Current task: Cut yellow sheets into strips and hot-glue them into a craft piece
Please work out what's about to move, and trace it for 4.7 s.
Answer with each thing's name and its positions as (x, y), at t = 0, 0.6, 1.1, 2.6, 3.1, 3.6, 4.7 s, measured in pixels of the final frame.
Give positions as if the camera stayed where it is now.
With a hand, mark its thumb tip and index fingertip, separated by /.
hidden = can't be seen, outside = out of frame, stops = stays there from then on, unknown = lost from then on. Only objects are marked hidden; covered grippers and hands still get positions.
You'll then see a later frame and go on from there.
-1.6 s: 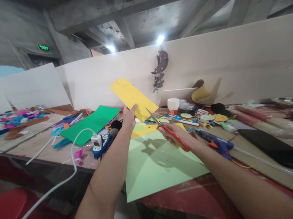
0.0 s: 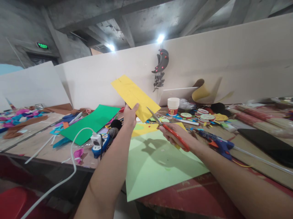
wide yellow paper strip: (136, 98) (136, 98) (138, 99) (144, 103) (145, 103) (141, 104) (146, 106)
left hand: (139, 103)/(136, 101) (140, 103)/(136, 101) (141, 104)/(138, 102) (144, 105)/(144, 104) (146, 106)/(145, 105) (142, 107)/(141, 106) (145, 108)/(144, 107)

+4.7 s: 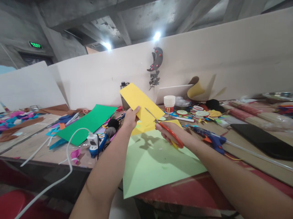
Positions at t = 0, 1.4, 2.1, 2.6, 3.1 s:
wide yellow paper strip: (141, 105) (146, 107) (146, 108) stops
left hand: (141, 107)/(140, 106) (147, 109)/(147, 107) (144, 107)/(144, 106) stops

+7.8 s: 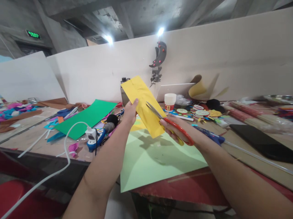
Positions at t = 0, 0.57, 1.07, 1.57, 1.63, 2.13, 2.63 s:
wide yellow paper strip: (143, 105) (146, 107) (152, 113) (155, 116) stops
left hand: (138, 99)/(140, 97) (140, 99)/(141, 98) (148, 103)/(148, 102) (148, 105)/(150, 105) (148, 105)/(150, 105) (152, 107)/(152, 107) (152, 107)/(153, 106)

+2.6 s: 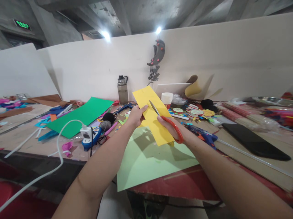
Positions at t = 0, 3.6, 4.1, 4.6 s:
wide yellow paper strip: (152, 115) (160, 128) (160, 129) (161, 133)

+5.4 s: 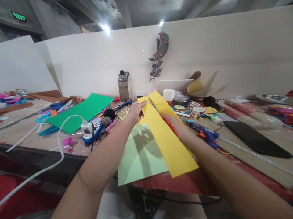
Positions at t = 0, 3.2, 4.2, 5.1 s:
red and yellow scissors: (163, 116) (164, 116) (178, 107) (179, 103)
wide yellow paper strip: (162, 134) (166, 142) (135, 149) (135, 149)
narrow yellow paper strip: hidden (190, 155) hidden (134, 81)
right hand: (156, 118)/(153, 121) (158, 115)/(158, 119) (170, 101)/(172, 107) (170, 103)/(170, 103)

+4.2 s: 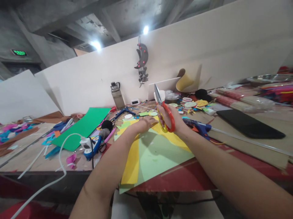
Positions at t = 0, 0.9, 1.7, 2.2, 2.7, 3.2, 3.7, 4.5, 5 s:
red and yellow scissors: (163, 109) (163, 107) (152, 121) (152, 122) (152, 122) (153, 122) (151, 123) stops
narrow yellow paper strip: hidden (119, 95) (117, 104) (117, 105) (117, 104) (117, 105) (117, 104) (115, 106) (117, 107)
right hand: (155, 106)/(159, 111) (154, 108)/(156, 108) (145, 123)/(151, 127) (145, 123)/(152, 127) (145, 123)/(152, 127) (146, 124)/(151, 126) (143, 126)/(151, 128) stops

